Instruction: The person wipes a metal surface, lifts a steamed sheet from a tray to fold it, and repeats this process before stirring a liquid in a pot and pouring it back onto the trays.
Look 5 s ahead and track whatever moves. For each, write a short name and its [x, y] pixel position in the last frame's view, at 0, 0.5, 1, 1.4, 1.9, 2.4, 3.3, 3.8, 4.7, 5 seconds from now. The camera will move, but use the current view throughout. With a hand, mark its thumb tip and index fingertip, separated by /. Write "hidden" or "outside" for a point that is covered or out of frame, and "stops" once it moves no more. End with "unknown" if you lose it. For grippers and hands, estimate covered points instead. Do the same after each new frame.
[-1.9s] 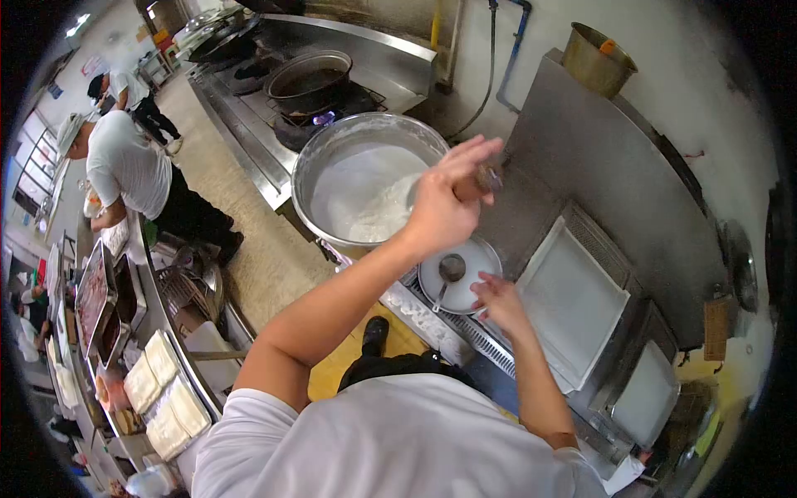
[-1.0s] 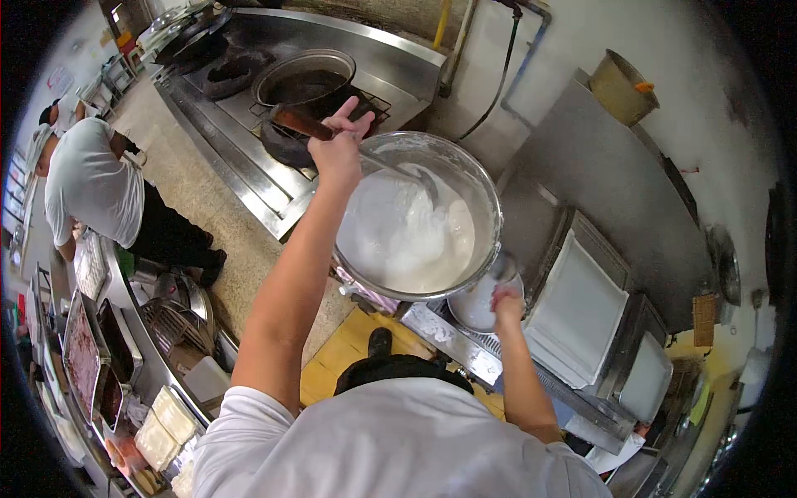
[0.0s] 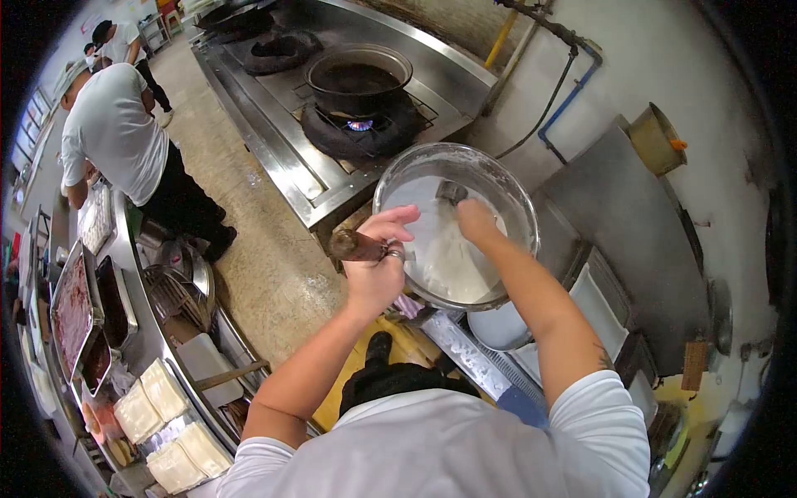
long wooden-handled ladle: [374, 250] [375, 252] [416, 283] stops
small metal measuring scoop: [451, 194] [443, 222] [545, 255] [599, 323] [605, 351] [584, 355] [615, 337] [628, 354] [627, 372] [623, 361]
left hand: [397, 241]/[406, 240] [403, 247]/[388, 229] [465, 346]/[461, 339] [518, 366]/[519, 356] [556, 373]/[557, 365] [540, 363]/[541, 356] [546, 358]/[546, 351] [581, 358]/[576, 332] [600, 369]/[609, 344] [552, 330]/[549, 314]
right hand: [465, 216]/[467, 215] [465, 238]/[460, 242] [567, 285]/[560, 287] [604, 347]/[601, 348] [600, 366]/[599, 368] [579, 371]/[576, 373] [609, 354]/[610, 350] [613, 380]/[619, 367] [612, 401]/[620, 385] [614, 391]/[624, 373]

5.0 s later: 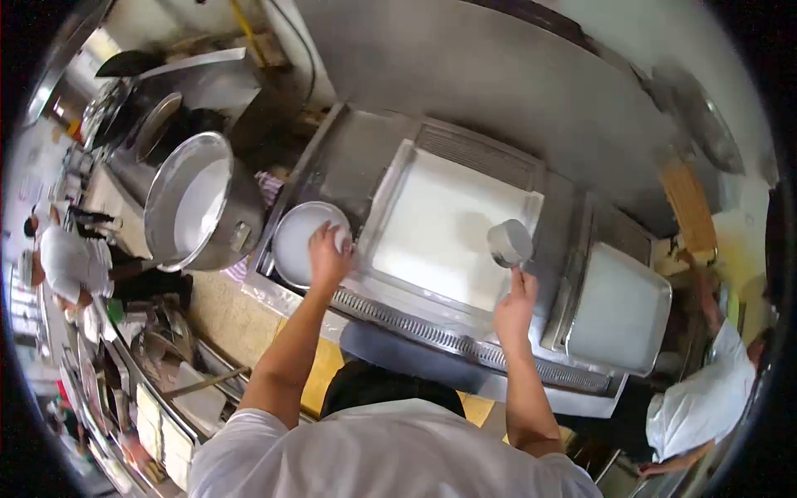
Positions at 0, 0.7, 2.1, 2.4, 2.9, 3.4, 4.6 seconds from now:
small metal measuring scoop: [509, 244] [315, 254] hidden hidden [300, 251] stops
steel steamer lid: hidden [201, 491] outside outside [197, 466] [333, 385] [448, 213]
crumpled cream rag: hidden outside outside outside [189, 487] [302, 399] [465, 178]
left hand: [350, 242]/[338, 225] [277, 349]/[266, 337] outside outside [227, 489]/[214, 477] [307, 455]/[286, 435] [308, 293]/[305, 274]
right hand: [511, 296]/[515, 263] [313, 281]/[309, 276] outside outside [214, 468]/[204, 463] [335, 392]/[343, 380] [465, 181]/[488, 177]

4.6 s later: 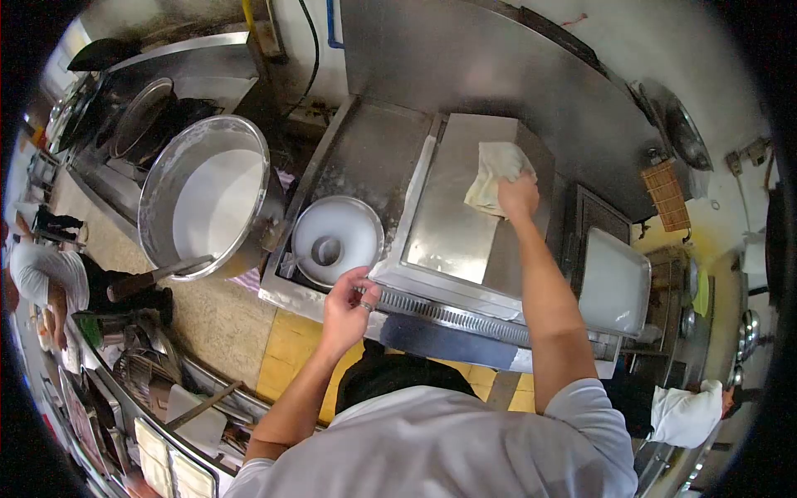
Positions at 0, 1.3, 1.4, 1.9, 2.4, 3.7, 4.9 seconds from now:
large white steaming cloth: outside outside outside outside outside outside [471, 461]
left hand: [375, 290]/[366, 270] [398, 280]/[393, 260] [395, 294]/[390, 274] [422, 393]/[410, 382] [391, 482]/[377, 477] outside [492, 487]/[502, 483]
right hand: [505, 177]/[519, 174] [499, 193]/[517, 188] [495, 214]/[513, 202] [428, 361]/[424, 347] [394, 472]/[382, 463] outside [517, 458]/[510, 448]

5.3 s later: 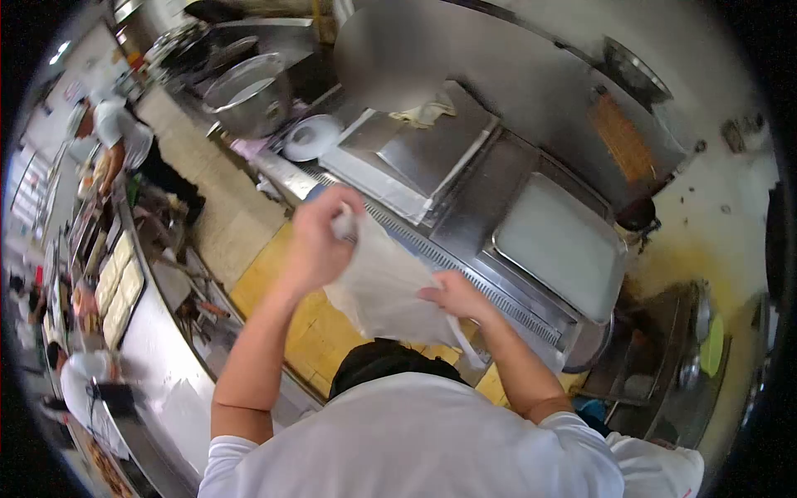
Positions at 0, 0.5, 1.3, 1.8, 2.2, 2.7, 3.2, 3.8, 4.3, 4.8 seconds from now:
large white steaming cloth: [386, 284] [565, 140] [569, 231] [591, 216] [596, 237] [590, 222] [585, 209] [565, 255] [562, 236] [561, 217]
swivel faucet with bamboo mat: [621, 139] [621, 139] [621, 139] [621, 139] [621, 139] [621, 139] [621, 139] [621, 139] [597, 128] [602, 129]
left hand: [355, 226]/[357, 206] [513, 59]/[523, 59] [521, 256]/[517, 254] [596, 171]/[606, 166] [602, 196]/[613, 192] [603, 184]/[610, 181] [589, 165]/[599, 158] [545, 244]/[535, 245] [580, 198]/[574, 198] [551, 157]/[551, 153]
right hand: [419, 296]/[422, 292] [666, 219]/[664, 210] [568, 282]/[570, 266] [593, 256]/[592, 250] [596, 221]/[589, 214] [585, 230]/[580, 221] [585, 234]/[581, 228] [639, 207]/[640, 204] [602, 188]/[603, 169] [585, 241]/[581, 239]

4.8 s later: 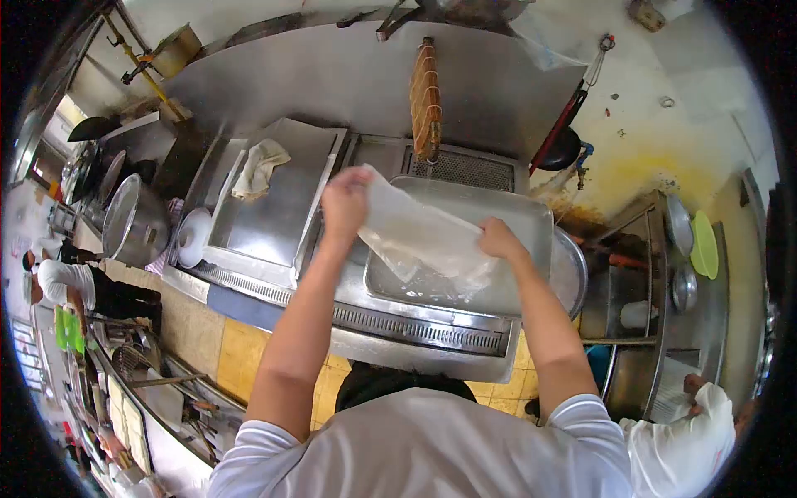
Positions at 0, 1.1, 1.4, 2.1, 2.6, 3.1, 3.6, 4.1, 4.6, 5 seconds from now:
large white steaming cloth: [423, 237] [419, 241] [412, 235] [409, 254] [406, 237] [416, 255] [424, 251] [402, 234] [412, 258] [409, 274]
left hand: [369, 182]/[369, 175] [394, 199]/[408, 184] [310, 199]/[310, 198] [427, 186]/[426, 180] [353, 182]/[357, 175] [370, 217]/[372, 211] [429, 191]/[436, 183] [384, 180]/[395, 167] [432, 226]/[429, 213] [468, 183]/[473, 176]
right hand: [480, 238]/[475, 235] [429, 218]/[424, 217] [515, 220]/[514, 213] [420, 197]/[414, 197] [495, 238]/[492, 231] [489, 252]/[490, 250] [433, 210]/[431, 212] [435, 221]/[430, 221] [450, 221]/[447, 221] [442, 200]/[433, 191]

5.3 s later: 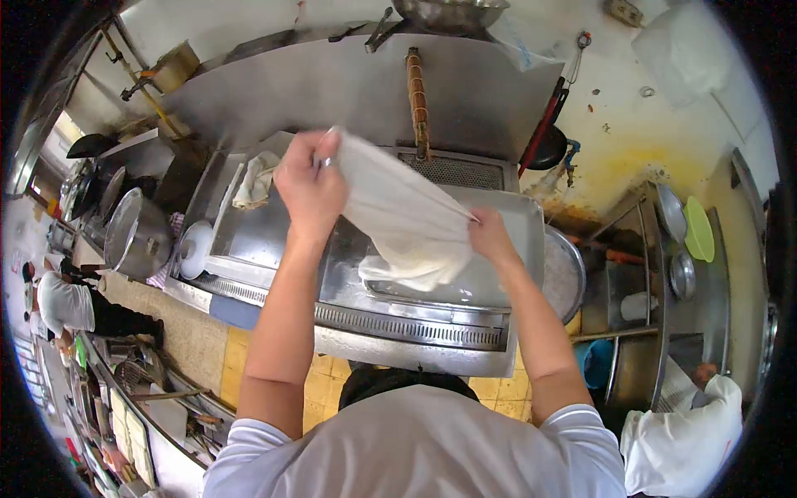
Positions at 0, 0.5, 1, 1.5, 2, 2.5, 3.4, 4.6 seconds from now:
large white steaming cloth: [408, 222] [447, 259] [430, 242] [436, 254] [443, 265] [417, 234] [408, 227] [472, 226]
left hand: [338, 138]/[338, 142] [424, 250]/[422, 250] [387, 209]/[393, 196] [396, 226]/[406, 212] [405, 270]/[400, 267] [377, 194]/[384, 182] [378, 188]/[388, 170] [332, 191]/[319, 192]
right hand: [471, 222]/[465, 215] [478, 253]/[477, 249] [479, 238]/[477, 236] [467, 228]/[462, 223] [487, 264]/[488, 258] [450, 240]/[446, 236] [430, 239]/[423, 231] [673, 215]/[668, 214]

